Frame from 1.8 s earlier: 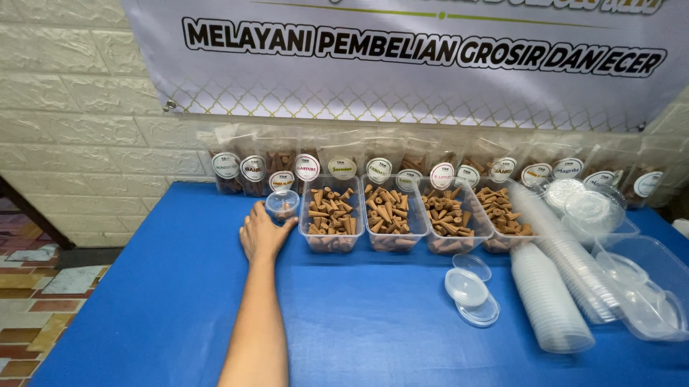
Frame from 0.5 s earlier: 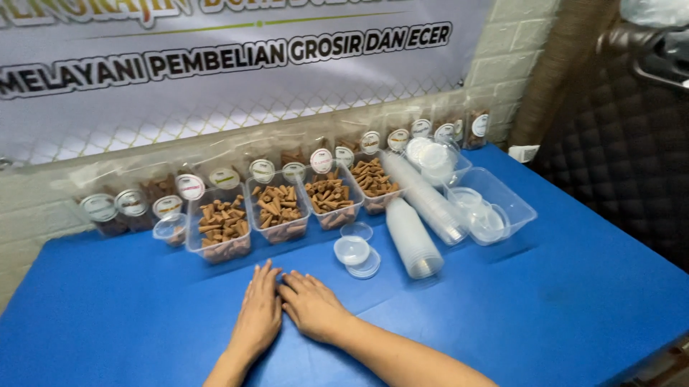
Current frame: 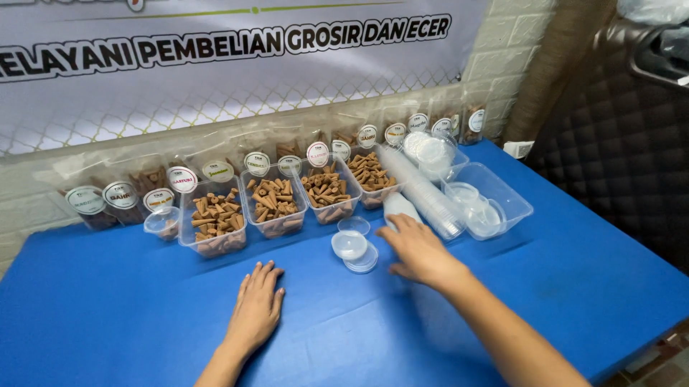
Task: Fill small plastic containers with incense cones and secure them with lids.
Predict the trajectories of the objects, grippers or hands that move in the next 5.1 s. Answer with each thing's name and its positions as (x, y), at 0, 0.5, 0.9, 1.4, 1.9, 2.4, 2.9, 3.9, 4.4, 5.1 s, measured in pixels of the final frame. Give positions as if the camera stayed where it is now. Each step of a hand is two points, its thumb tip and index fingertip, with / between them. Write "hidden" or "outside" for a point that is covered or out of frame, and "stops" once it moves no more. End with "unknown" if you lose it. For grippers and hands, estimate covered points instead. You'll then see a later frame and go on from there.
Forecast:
short stack of clear plastic cups: (427, 259) (425, 251) (429, 254) (439, 266) (382, 240) (383, 226) stops
small clear plastic cup: hidden hidden hidden hidden hidden hidden (387, 215) (284, 287) stops
left hand: (281, 290)/(283, 274) (283, 290)/(284, 272) (282, 290)/(283, 272) (279, 292)/(281, 273) (281, 291)/(282, 272) (280, 293)/(281, 274) (279, 292)/(281, 273) (297, 297)/(272, 259) (288, 305)/(275, 264) (285, 310)/(278, 268)
right hand: (395, 272)/(380, 231) (436, 245)/(422, 237) (447, 247)/(429, 230) (444, 249)/(436, 249) (390, 224)/(381, 221) (393, 214)/(383, 202) (392, 201)/(393, 198) (291, 296)/(287, 284) (293, 308)/(279, 303) (274, 318)/(279, 314)

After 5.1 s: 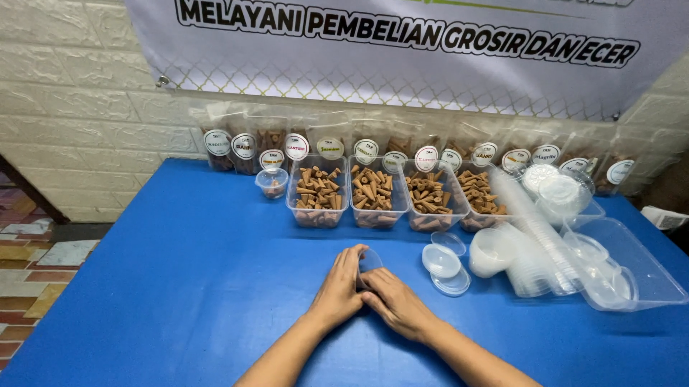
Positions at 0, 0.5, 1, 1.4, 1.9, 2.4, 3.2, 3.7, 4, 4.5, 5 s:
small clear plastic cup: (367, 268) (340, 246) (321, 236) (324, 234) (323, 234) (321, 234) (319, 235) (321, 235) (308, 231) (314, 232) (315, 232)
brown incense cone: hidden hidden hidden hidden hidden (328, 204) (317, 238) (318, 240) (304, 238) (312, 239) (313, 238)
left hand: (362, 292)/(367, 250) (341, 270)/(333, 228) (338, 246)/(307, 218) (342, 246)/(310, 219) (343, 246)/(311, 220) (342, 244)/(309, 218) (345, 245)/(316, 217) (342, 244)/(313, 217) (328, 243)/(292, 222) (333, 245)/(302, 221) (336, 244)/(304, 219)
right hand: (361, 294)/(361, 292) (338, 265)/(340, 263) (330, 193)/(330, 191) (323, 201)/(333, 201) (330, 196)/(330, 194) (321, 213)/(317, 199) (320, 241)/(320, 233) (323, 223)/(324, 221) (336, 188)/(332, 187) (311, 204)/(321, 210) (310, 209)/(315, 203)

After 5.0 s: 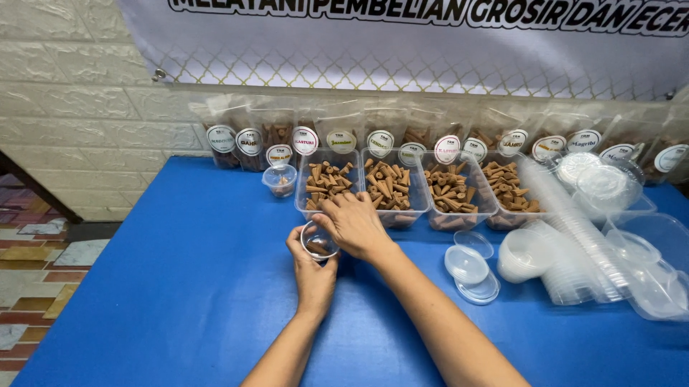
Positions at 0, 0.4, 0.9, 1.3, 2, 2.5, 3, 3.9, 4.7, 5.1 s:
brown incense cone: hidden hidden (334, 209) (340, 225) (327, 241) (324, 245) stops
right hand: (314, 217)/(320, 208) (320, 218)/(328, 215) (334, 208)/(330, 205) (341, 222)/(333, 213) (332, 237)/(331, 233) (352, 187)/(351, 190) (323, 209)/(324, 206) (326, 198)/(325, 195) (320, 236)/(317, 229) (330, 240)/(323, 232)

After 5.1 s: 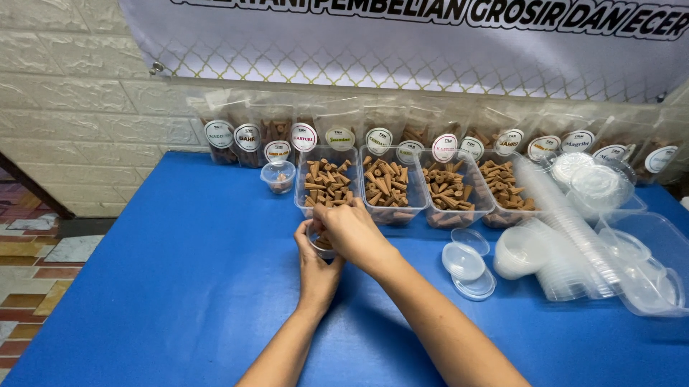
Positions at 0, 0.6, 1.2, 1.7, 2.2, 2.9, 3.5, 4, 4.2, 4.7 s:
small clear plastic cup: (322, 241) (324, 237) (314, 238) (315, 239) (317, 238) (320, 240) (322, 241) (324, 240) (324, 240) (337, 243)
left hand: (349, 248)/(315, 220) (344, 249)/(309, 223) (333, 248)/(294, 231) (337, 251)/(297, 230) (340, 249)/(301, 226) (346, 249)/(306, 220) (347, 252)/(311, 220) (347, 252)/(312, 220) (348, 252)/(314, 221) (362, 255)/(328, 219)
right hand: (329, 235)/(323, 227) (340, 197)/(337, 195) (320, 207)/(324, 206) (316, 209)/(320, 206) (320, 211)/(327, 213) (330, 238)/(331, 234) (336, 244)/(338, 240) (336, 242)/(339, 234) (337, 239)/(337, 235) (345, 230)/(344, 231)

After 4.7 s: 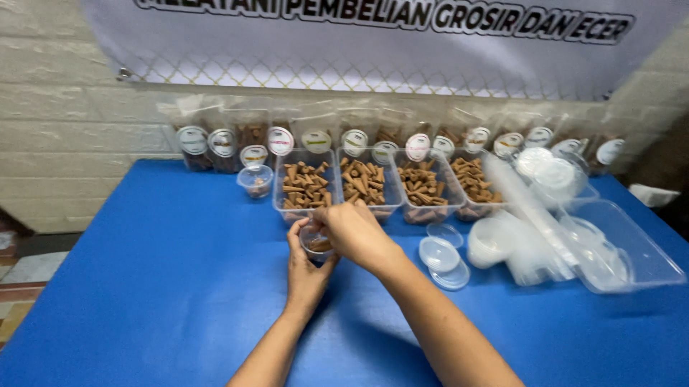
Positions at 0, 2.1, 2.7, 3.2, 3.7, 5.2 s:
small clear plastic cup: (317, 243) (340, 250) (348, 258) (351, 258) (342, 262) (349, 249)
round clear plastic lid: (445, 234) hidden (351, 253) (352, 253) (342, 259) (349, 245)
left hand: (342, 254)/(307, 220) (355, 270)/(332, 229) (371, 285)/(326, 228) (351, 263)/(338, 242) (325, 243)/(330, 243) (337, 247)/(333, 236)

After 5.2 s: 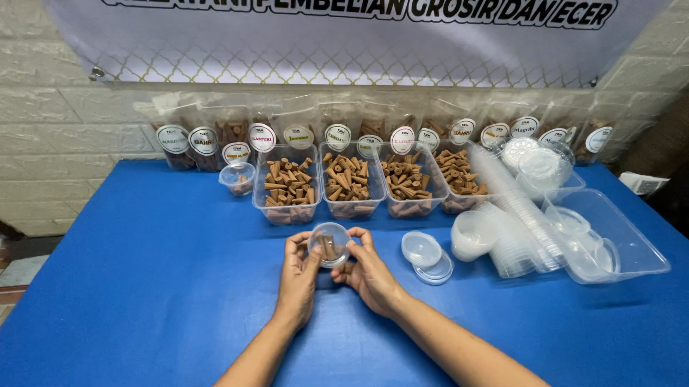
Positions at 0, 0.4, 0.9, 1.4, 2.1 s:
round clear plastic lid: (328, 243) (327, 255) (329, 239) (332, 258) (333, 249)
left hand: (316, 245)/(313, 234) (308, 239)/(319, 233) (312, 241)/(315, 222) (317, 243)/(332, 233) (320, 245)/(320, 234)

